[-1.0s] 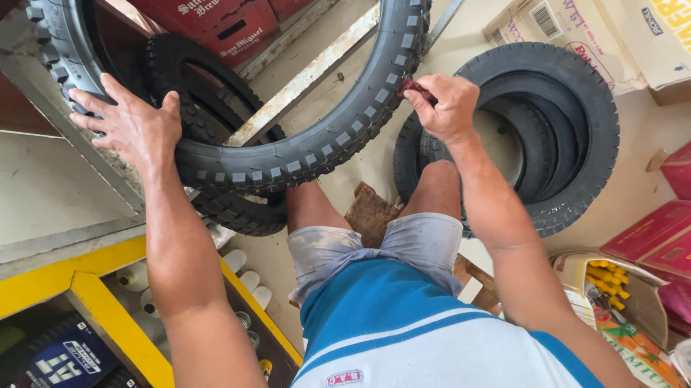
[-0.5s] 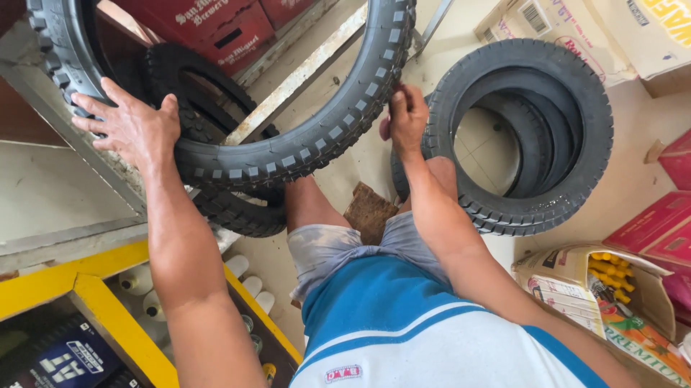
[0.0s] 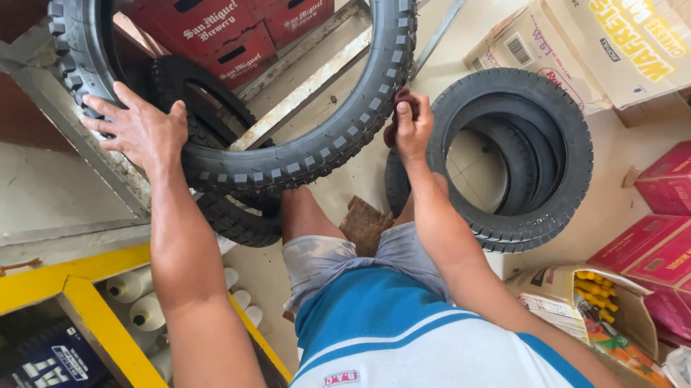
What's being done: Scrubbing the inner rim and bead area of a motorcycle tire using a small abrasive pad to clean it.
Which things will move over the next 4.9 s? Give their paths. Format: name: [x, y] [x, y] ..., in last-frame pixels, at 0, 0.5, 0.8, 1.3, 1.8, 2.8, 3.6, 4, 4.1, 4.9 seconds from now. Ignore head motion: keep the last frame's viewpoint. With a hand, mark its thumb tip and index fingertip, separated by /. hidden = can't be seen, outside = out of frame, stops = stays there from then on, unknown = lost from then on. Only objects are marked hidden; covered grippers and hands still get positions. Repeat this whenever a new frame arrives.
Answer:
small dark red abrasive pad: [401, 106] [407, 89] [384, 95] [394, 109] [369, 111] [381, 126] [387, 120] [383, 119] [383, 132] [382, 132]
right hand: [404, 105]/[404, 104] [405, 97]/[406, 89] [389, 103]/[386, 93] [400, 117]/[398, 110] [374, 117]/[375, 110] [378, 133]/[382, 134] [383, 123]/[391, 123] [386, 118]/[386, 125] [382, 128]/[384, 132] [384, 138]/[386, 132]

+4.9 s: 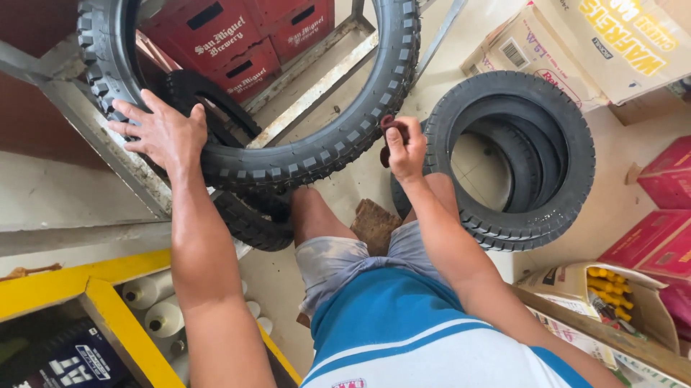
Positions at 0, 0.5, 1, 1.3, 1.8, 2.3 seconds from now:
small dark red abrasive pad: [391, 127] [403, 128] [378, 123] [378, 133] [404, 156] [362, 123]
left hand: [198, 109]/[141, 94] [196, 108]/[139, 96] [197, 109]/[142, 96] [199, 107]/[142, 95] [200, 108]/[156, 104] [200, 107]/[167, 101]
right hand: [394, 131]/[394, 127] [401, 133]/[407, 125] [380, 122]/[391, 133] [380, 132]/[387, 151] [405, 155]/[407, 160] [364, 124]/[377, 133]

